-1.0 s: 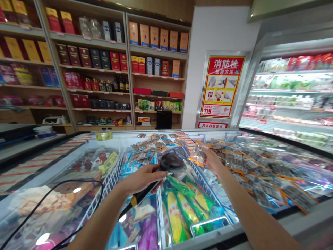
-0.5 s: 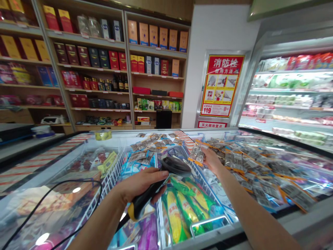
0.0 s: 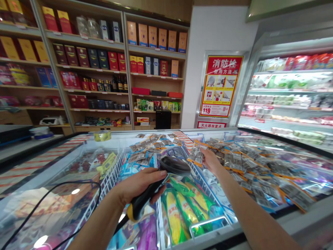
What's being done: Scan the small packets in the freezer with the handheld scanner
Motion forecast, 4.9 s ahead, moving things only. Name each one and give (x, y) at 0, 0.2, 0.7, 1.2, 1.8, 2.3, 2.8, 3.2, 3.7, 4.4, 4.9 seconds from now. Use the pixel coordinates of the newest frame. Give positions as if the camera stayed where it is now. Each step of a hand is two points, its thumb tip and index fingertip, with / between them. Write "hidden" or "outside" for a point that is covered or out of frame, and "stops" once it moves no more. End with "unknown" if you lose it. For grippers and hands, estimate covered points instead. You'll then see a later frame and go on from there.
black and yellow barcode scanner: (157, 183) (156, 182) (143, 173) (137, 173) (140, 171) (144, 173) (148, 177) (150, 178) (141, 172) (145, 175) (156, 184)
small orange-edged snack packet: hidden hidden hidden hidden hidden hidden hidden hidden (179, 161) (196, 153) (192, 152)
left hand: (168, 171)/(166, 186) (166, 170)/(165, 184) (155, 158)/(153, 170) (150, 156)/(146, 170) (152, 157)/(149, 173) (156, 160)/(152, 175) (160, 164)/(157, 181) (161, 166)/(158, 181) (155, 159)/(151, 174) (159, 163)/(154, 180) (168, 172)/(163, 187)

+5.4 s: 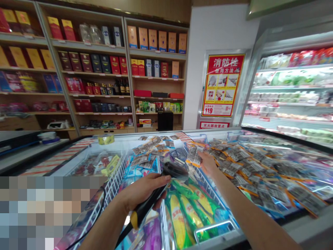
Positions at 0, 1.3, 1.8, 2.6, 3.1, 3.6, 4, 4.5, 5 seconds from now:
black and yellow barcode scanner: (159, 188) (157, 186) (152, 180) (143, 178) (125, 174) (108, 189) (119, 195) (123, 209) (124, 203)
heap of small snack packets: (153, 147) (153, 147) (153, 147) (153, 147) (147, 143) (123, 157) (111, 156) (129, 167) (143, 164)
left hand: (172, 176)/(166, 190) (166, 165)/(171, 180) (161, 162)/(164, 176) (152, 161)/(153, 175) (126, 166)/(129, 177) (110, 180)/(114, 188) (121, 185)/(124, 197) (132, 193)/(132, 207) (129, 188)/(136, 201)
right hand: (197, 152)/(197, 150) (197, 151)/(196, 149) (201, 149)/(200, 149) (191, 133)/(192, 132) (155, 144)/(157, 141) (138, 142)/(139, 138) (136, 150)/(137, 155) (118, 168)/(119, 160) (158, 148)/(158, 143)

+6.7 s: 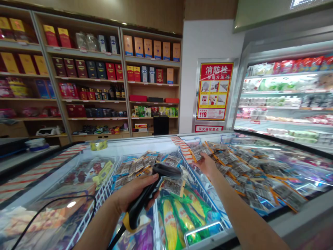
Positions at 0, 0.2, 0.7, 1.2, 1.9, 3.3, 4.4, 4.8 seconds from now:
black and yellow barcode scanner: (149, 190) (151, 191) (161, 198) (158, 193) (155, 190) (148, 188) (148, 190) (155, 197)
small orange-edged snack packet: (198, 152) (199, 154) (193, 157) (193, 157) (193, 157) hidden hidden hidden
small yellow-edged snack packet: (173, 185) (173, 185) (173, 185) (173, 185) (173, 185) (173, 185) (192, 162) (192, 163)
left hand: (159, 174)/(160, 188) (161, 175)/(161, 189) (174, 181)/(173, 194) (165, 173)/(171, 187) (163, 170)/(168, 185) (160, 173)/(158, 185) (159, 173)/(158, 186) (166, 180)/(167, 194)

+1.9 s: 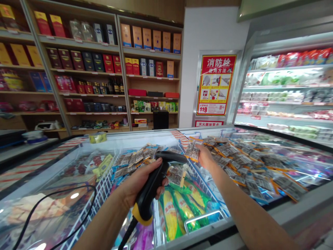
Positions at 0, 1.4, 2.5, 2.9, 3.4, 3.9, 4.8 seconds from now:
black and yellow barcode scanner: (155, 179) (148, 177) (147, 178) (155, 185) (155, 184) (154, 184) (146, 177)
small yellow-edged snack packet: (176, 175) (176, 175) (193, 151) (193, 152) (194, 152) (194, 151) hidden
left hand: (162, 160)/(168, 174) (160, 161)/(158, 174) (159, 162)/(158, 175) (166, 169)/(166, 183) (167, 167)/(167, 182) (167, 166)/(166, 180) (157, 161)/(156, 174)

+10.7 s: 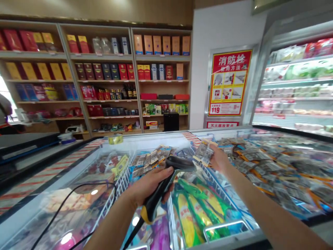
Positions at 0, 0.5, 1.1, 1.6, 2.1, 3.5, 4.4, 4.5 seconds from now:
black and yellow barcode scanner: (163, 184) (165, 187) (164, 185) (164, 186) (164, 185) (170, 173) (174, 178) (174, 178)
small yellow-edged snack packet: (203, 153) (204, 154) (205, 153) (204, 154) (205, 154) (215, 151) stops
left hand: (174, 167)/(172, 183) (178, 172)/(175, 189) (175, 169)/(173, 184) (176, 172)/(174, 184) (174, 169)/(173, 182) (178, 162)/(178, 173) (185, 163)/(182, 177) (186, 163)/(182, 178)
right hand: (208, 145)/(205, 144) (208, 145)/(205, 144) (209, 145)/(205, 144) (208, 146)/(205, 144) (208, 145)/(206, 144) (219, 142)/(218, 140) (216, 143)/(215, 143) (216, 143)/(215, 143)

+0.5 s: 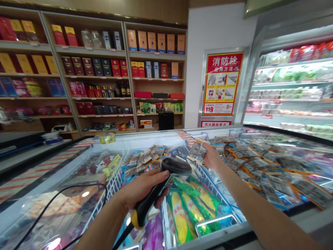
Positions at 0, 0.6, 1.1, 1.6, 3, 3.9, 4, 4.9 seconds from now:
black and yellow barcode scanner: (158, 186) (157, 184) (156, 185) (156, 184) (162, 172) (167, 177) stops
small yellow-edged snack packet: (197, 152) (199, 152) (198, 153) (199, 152) (208, 149) (206, 150) stops
left hand: (171, 171)/(168, 188) (168, 168)/(166, 183) (169, 171)/(167, 183) (167, 168)/(166, 181) (171, 161)/(171, 172) (178, 162)/(175, 176) (179, 162)/(175, 176) (181, 164)/(176, 175)
right hand: (201, 144)/(198, 142) (202, 144)/(199, 142) (202, 144)/(199, 143) (202, 144)/(199, 143) (212, 140)/(211, 139) (209, 141)/(208, 142) stops

